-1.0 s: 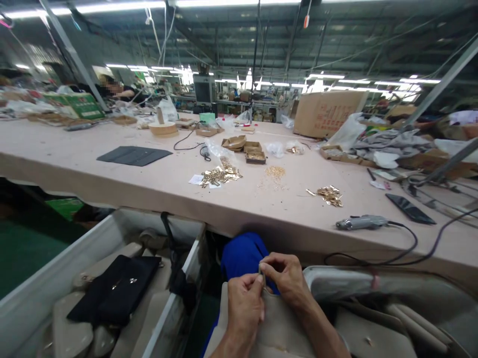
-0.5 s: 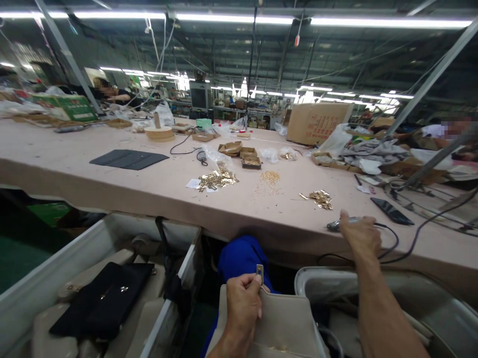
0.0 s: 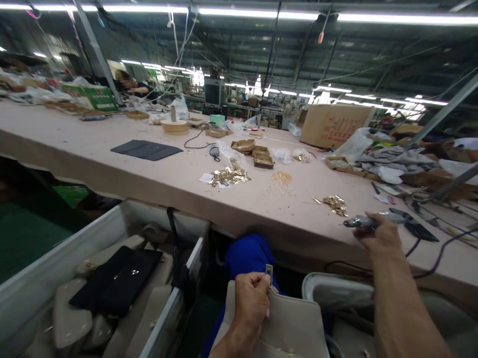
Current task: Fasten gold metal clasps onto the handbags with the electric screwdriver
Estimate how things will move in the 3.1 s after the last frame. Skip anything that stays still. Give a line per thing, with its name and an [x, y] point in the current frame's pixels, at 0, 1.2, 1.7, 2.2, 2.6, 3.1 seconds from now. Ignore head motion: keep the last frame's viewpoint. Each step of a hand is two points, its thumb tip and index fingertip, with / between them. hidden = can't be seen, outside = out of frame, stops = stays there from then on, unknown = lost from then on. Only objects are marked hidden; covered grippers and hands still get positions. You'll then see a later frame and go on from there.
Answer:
grey corded electric screwdriver: [373, 220] [302, 194] stops
beige handbag with gold clasp: [278, 326] [262, 293] [263, 295] stops
left hand: [272, 272]/[275, 292] [253, 259]/[257, 281] stops
right hand: [366, 215]/[370, 216] [301, 186]/[304, 189] stops

